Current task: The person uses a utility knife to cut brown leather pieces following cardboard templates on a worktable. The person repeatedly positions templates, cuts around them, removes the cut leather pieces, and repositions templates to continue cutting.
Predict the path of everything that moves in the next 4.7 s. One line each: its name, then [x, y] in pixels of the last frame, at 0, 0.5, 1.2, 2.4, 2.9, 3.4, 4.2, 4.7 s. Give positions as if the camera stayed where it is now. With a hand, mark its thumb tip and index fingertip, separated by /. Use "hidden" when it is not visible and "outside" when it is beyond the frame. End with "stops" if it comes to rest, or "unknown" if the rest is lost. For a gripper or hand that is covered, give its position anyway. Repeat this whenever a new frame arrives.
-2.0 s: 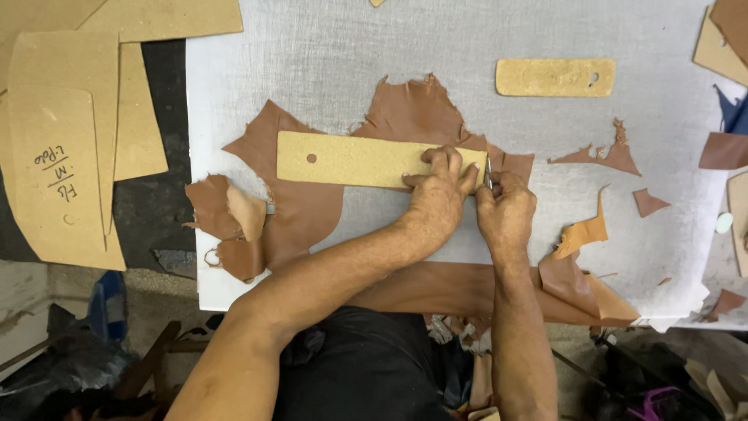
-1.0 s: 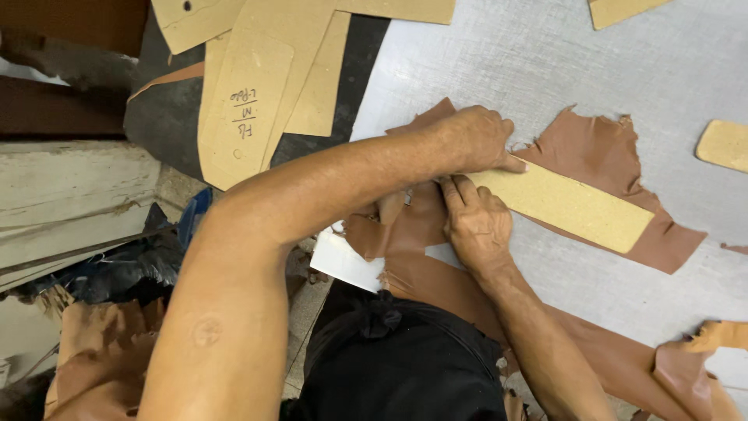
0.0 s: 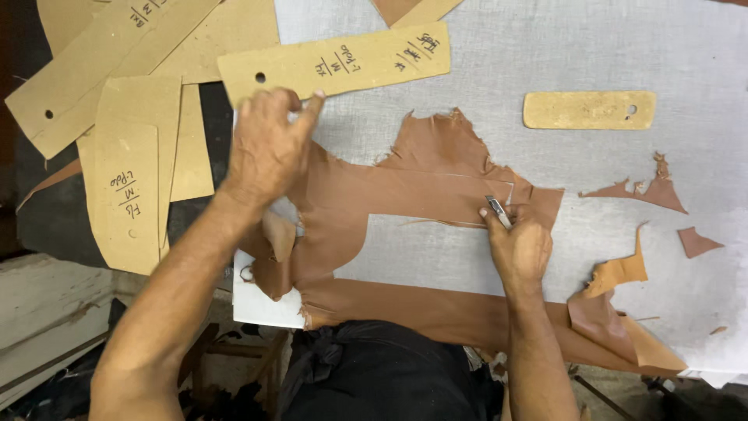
metal utility knife: [499, 212] [631, 269] outside [626, 364] [584, 303] [474, 227] [427, 118] [571, 208]
large brown leather hide: [438, 313] [438, 313] [438, 313] [438, 313] [438, 313] [434, 304] [397, 322] [455, 315]
long brown leather strip: [409, 194] [509, 227] outside hidden hidden hidden outside outside
jagged brown leather offcut: [442, 146] [442, 146] [442, 146] [486, 178] [235, 138] hidden hidden hidden
left hand: [300, 120]/[320, 94] [433, 235]/[430, 225] [639, 9]/outside [498, 207]/[488, 193] [219, 151]/[219, 136] [301, 270]/[274, 240] [273, 212]/[274, 208] [424, 173]/[422, 150]
right hand: [483, 210]/[504, 211] [614, 253]/[626, 252] outside [614, 361]/[627, 353] [590, 302]/[595, 299] [471, 231]/[493, 221] [395, 139]/[404, 135] [549, 209]/[566, 194]

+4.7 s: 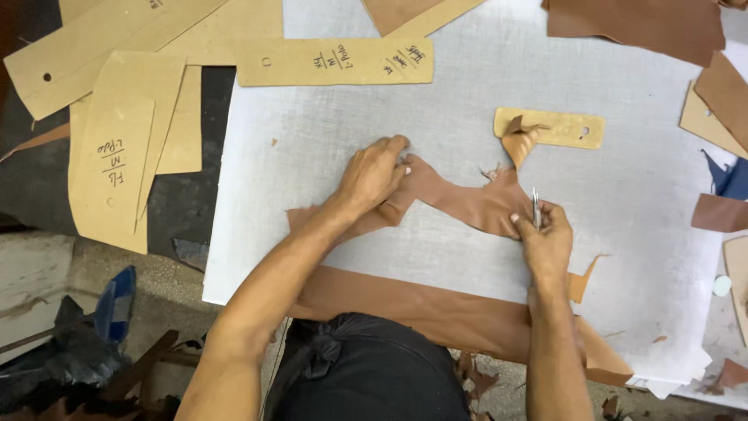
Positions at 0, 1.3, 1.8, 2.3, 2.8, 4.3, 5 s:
metal utility knife: [536, 210] [590, 219] [465, 251] [542, 273] [436, 181] [497, 264] [415, 204]
short rounded cardboard template: [549, 129] [612, 197] [464, 209] stops
left hand: [406, 167]/[405, 145] [397, 214]/[393, 186] [366, 180]/[380, 164] [457, 272]/[460, 218] [451, 277]/[449, 225] [459, 254]/[484, 221] [475, 212]/[461, 202]
right hand: [517, 211]/[532, 198] [589, 229]/[615, 213] [472, 242]/[475, 220] [534, 280]/[549, 261] [451, 196]/[445, 177] [491, 267]/[498, 263] [412, 211]/[417, 210]

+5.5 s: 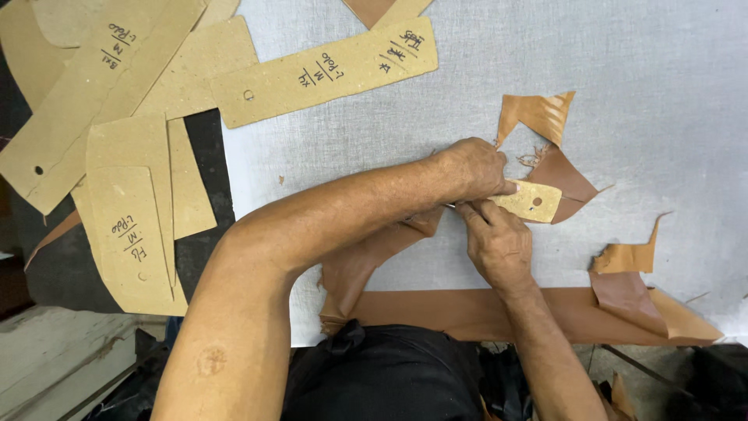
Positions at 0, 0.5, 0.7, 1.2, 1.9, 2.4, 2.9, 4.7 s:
metal utility knife: [456, 207] [588, 231] [561, 239] [458, 223] outside stops
short rounded cardboard template: [504, 196] [504, 196] [516, 150] [411, 77] stops
large brown leather hide: [479, 316] [479, 316] [479, 316] [479, 316] [479, 316] [479, 316] [483, 304] [469, 226]
short brown leather strip: hidden hidden [497, 196] [449, 204] hidden hidden hidden hidden
tan and brown angular leather offcut: [538, 115] [538, 115] [538, 115] [538, 115] [533, 135] [349, 372] hidden hidden
left hand: [488, 194]/[500, 192] [471, 188]/[500, 187] [453, 152]/[484, 137] [416, 161]/[407, 151] [530, 164]/[529, 138] [332, 347]/[324, 338] [402, 196]/[388, 190] [251, 222]/[236, 189]
right hand: [479, 220]/[468, 206] [602, 250]/[587, 223] [573, 248]/[579, 232] [485, 225]/[480, 220] [704, 152]/[744, 127] [630, 229]/[638, 212] [609, 292]/[642, 258] unknown

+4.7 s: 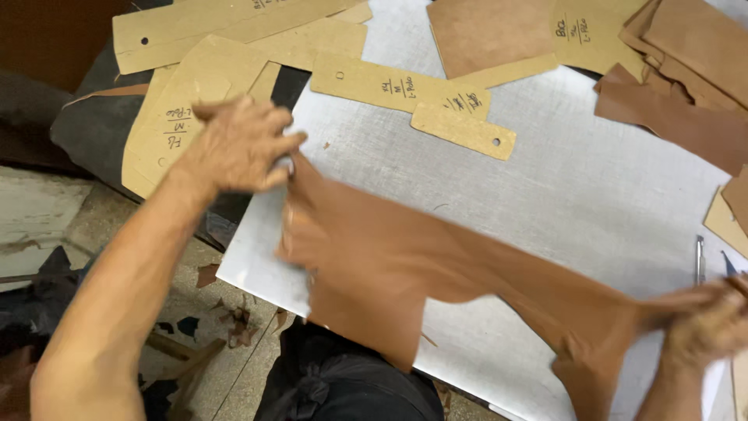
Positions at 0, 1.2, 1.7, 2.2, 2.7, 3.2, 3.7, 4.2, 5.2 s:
long cardboard template: [400, 89] [400, 89] [400, 89] [400, 89] [400, 89] [413, 90] [494, 150] [580, 301] [584, 297]
left hand: [287, 170]/[291, 139] [304, 194]/[278, 171] [533, 332]/[542, 291] [596, 317]/[608, 260] [601, 253]/[608, 200] [386, 94]/[406, 59] [461, 160]/[465, 145] [563, 283]/[571, 244] [557, 314]/[569, 245]

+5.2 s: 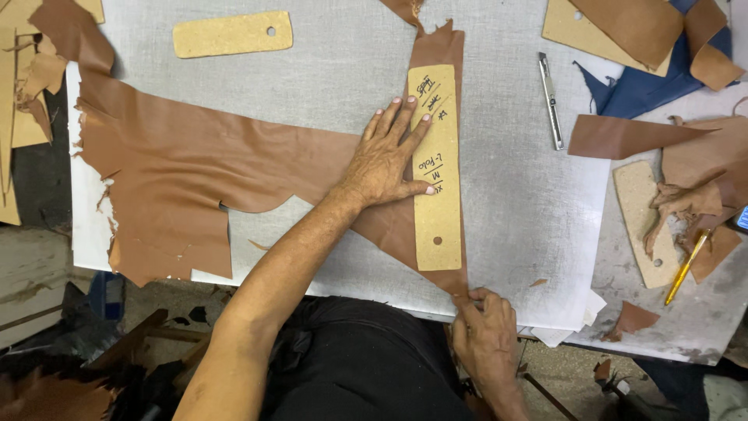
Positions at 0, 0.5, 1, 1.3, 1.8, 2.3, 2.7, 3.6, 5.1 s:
metal utility knife: [549, 101] [549, 101] [549, 101] [540, 78] [458, 66] [503, 59] [470, 89] [486, 286] [451, 290]
left hand: [434, 197]/[427, 117] [435, 192]/[427, 115] [440, 194]/[431, 114] [452, 207]/[444, 113] [451, 205]/[454, 117] [451, 205]/[453, 123] [445, 205]/[449, 103] [444, 198]/[455, 106] [458, 140]/[462, 120]
right hand: [461, 310]/[458, 290] [452, 272]/[454, 257] [474, 257]/[477, 236] [543, 106]/[558, 78] [458, 89]/[440, 72] [521, 76]/[499, 65] [470, 108]/[474, 96] [475, 288]/[482, 281] [462, 304]/[460, 293]

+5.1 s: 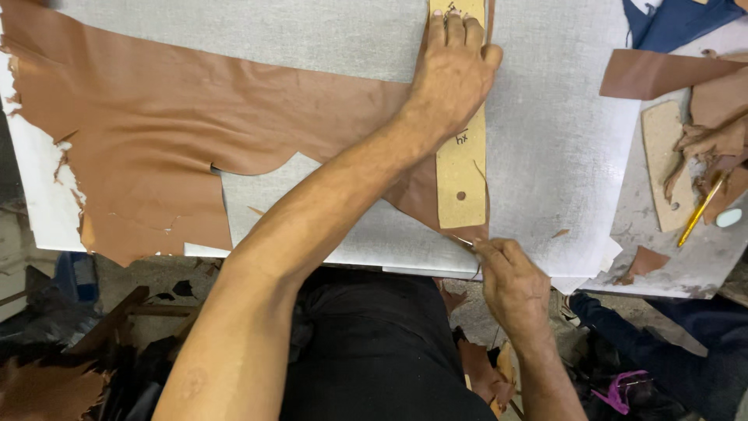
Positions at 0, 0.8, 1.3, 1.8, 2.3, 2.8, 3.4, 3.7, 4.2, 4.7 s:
metal utility knife: [471, 244] [543, 230] [485, 194] [483, 247] [476, 250] [464, 214] [438, 202] [565, 135] [548, 28] [548, 28]
long cardboard template: [459, 111] [459, 111] [459, 111] [459, 111] [459, 111] [466, 121] [589, 141] stops
long brown leather strip: hidden hidden hidden hidden hidden [423, 129] [443, 125] [488, 23] outside hidden
left hand: [473, 81]/[479, 57] [449, 193]/[468, 149] [461, 218]/[463, 145] [461, 209]/[466, 139] [450, 118]/[461, 100] [440, 20]/outside [439, 32]/[436, 22] outside [378, 30]/outside [347, 145]/[309, 81]
right hand: [478, 258]/[475, 248] [536, 231]/[514, 216] [483, 209]/[492, 198] [483, 245]/[489, 237] [487, 256]/[482, 238] [461, 221]/[484, 199] [451, 206]/[464, 200] [546, 120]/[560, 108] [554, 46]/outside [617, 254]/[668, 255]

